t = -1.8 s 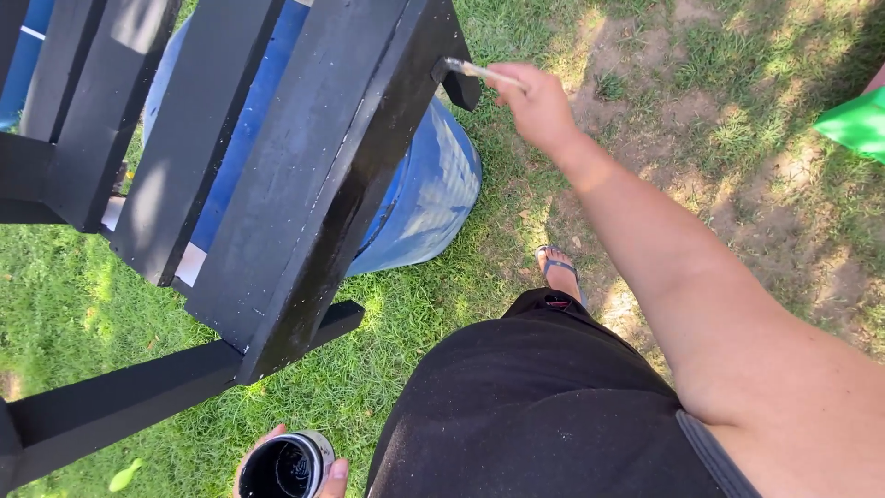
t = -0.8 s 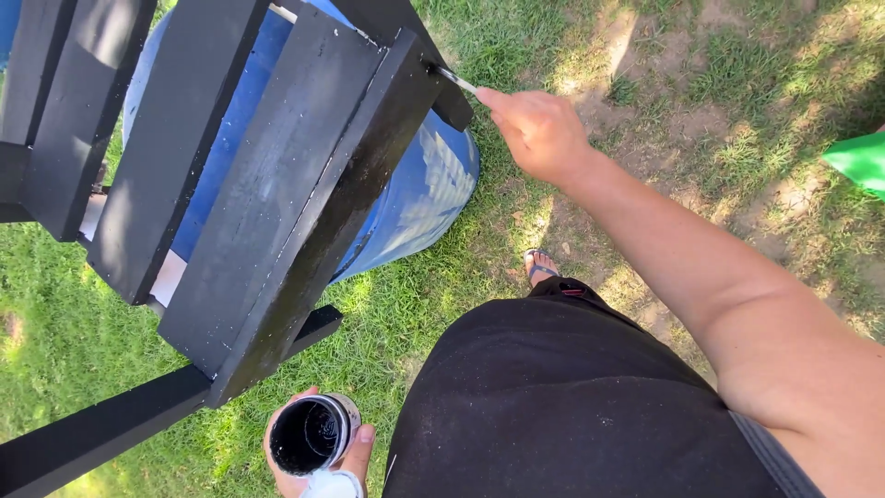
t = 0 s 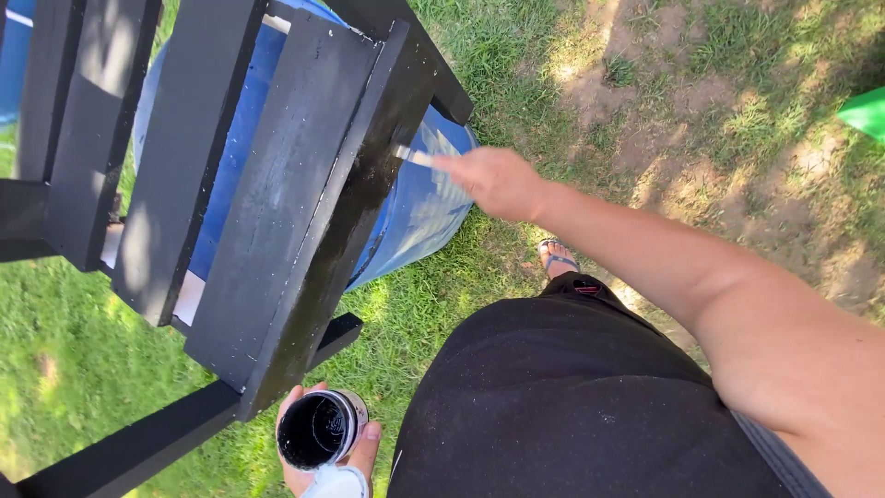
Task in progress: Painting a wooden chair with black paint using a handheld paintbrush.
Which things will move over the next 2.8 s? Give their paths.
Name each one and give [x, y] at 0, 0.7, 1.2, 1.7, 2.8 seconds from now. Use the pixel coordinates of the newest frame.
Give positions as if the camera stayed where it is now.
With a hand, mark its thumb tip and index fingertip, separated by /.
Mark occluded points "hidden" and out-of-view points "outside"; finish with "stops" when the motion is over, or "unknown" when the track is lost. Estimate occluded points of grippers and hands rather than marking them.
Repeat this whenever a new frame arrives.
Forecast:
small paintbrush: [427, 160] [411, 178] [465, 107] [420, 181] [390, 182]
black paint jar with white flip lid: [321, 429] [300, 445] [294, 452] [289, 453] [290, 467]
left hand: [379, 417]/[309, 391] [350, 440]/[286, 408] [348, 449]/[285, 417] [344, 451]/[282, 417] [346, 466]/[280, 436]
right hand: [448, 172]/[425, 166] [430, 203]/[422, 178] [480, 123]/[469, 118] [442, 184]/[438, 193] [424, 203]/[418, 188]

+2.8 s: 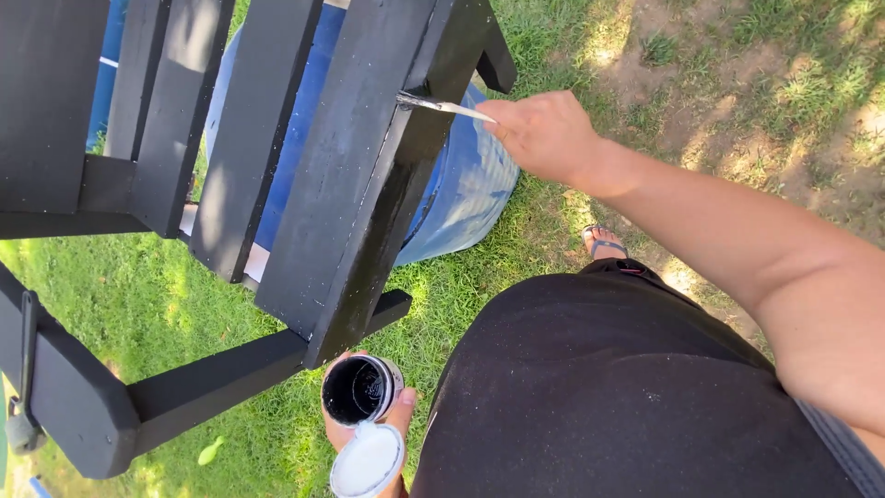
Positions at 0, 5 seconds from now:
small paintbrush: [451, 108] [502, 19]
black paint jar with white flip lid: [361, 389] [395, 325]
left hand: [415, 390]/[350, 361] [449, 309]/[378, 299]
right hand: [486, 122]/[477, 117] [516, 26]/[522, 34]

